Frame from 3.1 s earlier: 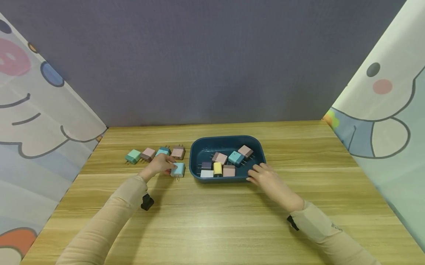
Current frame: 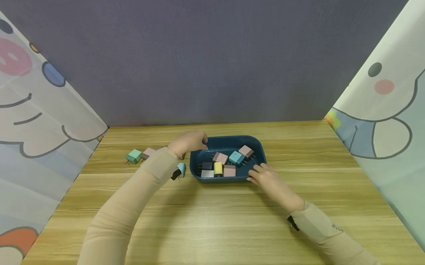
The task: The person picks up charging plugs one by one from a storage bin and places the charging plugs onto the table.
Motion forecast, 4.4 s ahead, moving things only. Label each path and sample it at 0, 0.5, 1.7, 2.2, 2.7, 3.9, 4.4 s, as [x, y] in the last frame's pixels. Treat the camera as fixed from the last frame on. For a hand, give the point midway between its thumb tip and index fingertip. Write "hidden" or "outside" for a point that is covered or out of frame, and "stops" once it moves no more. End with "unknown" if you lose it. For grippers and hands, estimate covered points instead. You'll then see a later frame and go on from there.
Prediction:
left hand: [207, 147] [217, 148] [226, 159] [225, 162] [226, 163] [227, 162] [227, 156]

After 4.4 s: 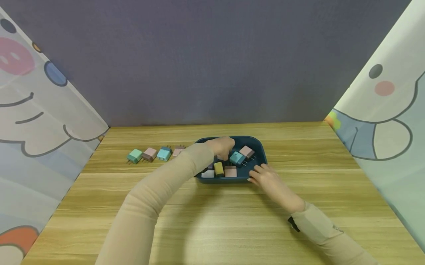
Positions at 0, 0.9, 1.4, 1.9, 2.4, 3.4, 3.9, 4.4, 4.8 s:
pink charging plug: hidden [222, 150] [219, 149] [210, 148] [197, 150] [178, 155] [171, 160] [168, 165] [167, 167]
left hand: [228, 157] [226, 152] [217, 151] [209, 150] [197, 152] [175, 162] [170, 162] [166, 167] [164, 169]

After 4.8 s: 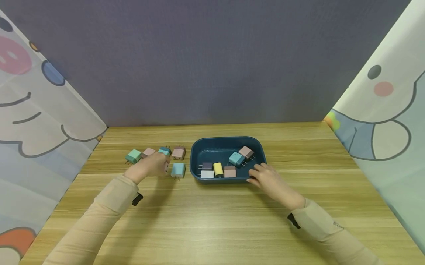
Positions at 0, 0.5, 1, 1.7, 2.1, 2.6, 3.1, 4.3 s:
left hand: [163, 170] [164, 172] [166, 173] [167, 174] [167, 174] [168, 173] [169, 165] [188, 157]

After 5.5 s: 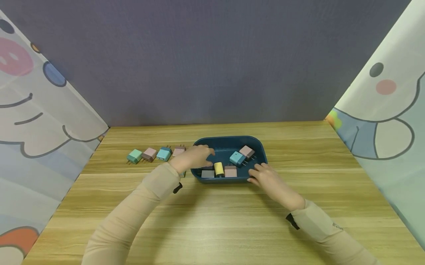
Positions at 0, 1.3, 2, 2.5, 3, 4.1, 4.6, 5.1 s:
yellow charging plug: [219, 169] [221, 169] [221, 170] [220, 168] [219, 165] [213, 160] [206, 158] [198, 156]
left hand: [213, 162] [222, 173] [222, 174] [222, 172] [221, 168] [215, 163] [207, 160] [198, 157]

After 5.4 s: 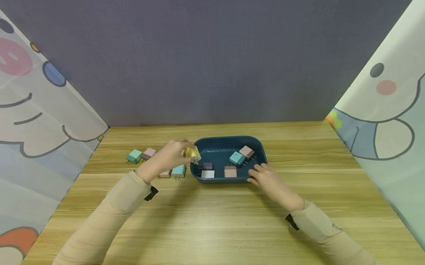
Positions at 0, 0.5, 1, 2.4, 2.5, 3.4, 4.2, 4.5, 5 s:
yellow charging plug: [193, 155] [180, 154] [164, 154] [143, 162] [143, 163] [144, 166] stops
left hand: [193, 155] [178, 155] [161, 156] [138, 163] [137, 163] [139, 166] [137, 170] stops

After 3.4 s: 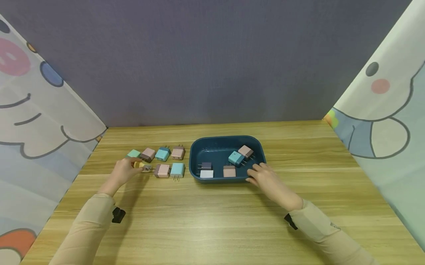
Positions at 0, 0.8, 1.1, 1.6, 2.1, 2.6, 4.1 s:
left hand: [137, 166] [136, 171] [135, 174] [135, 173] [135, 173] [137, 171] [180, 164]

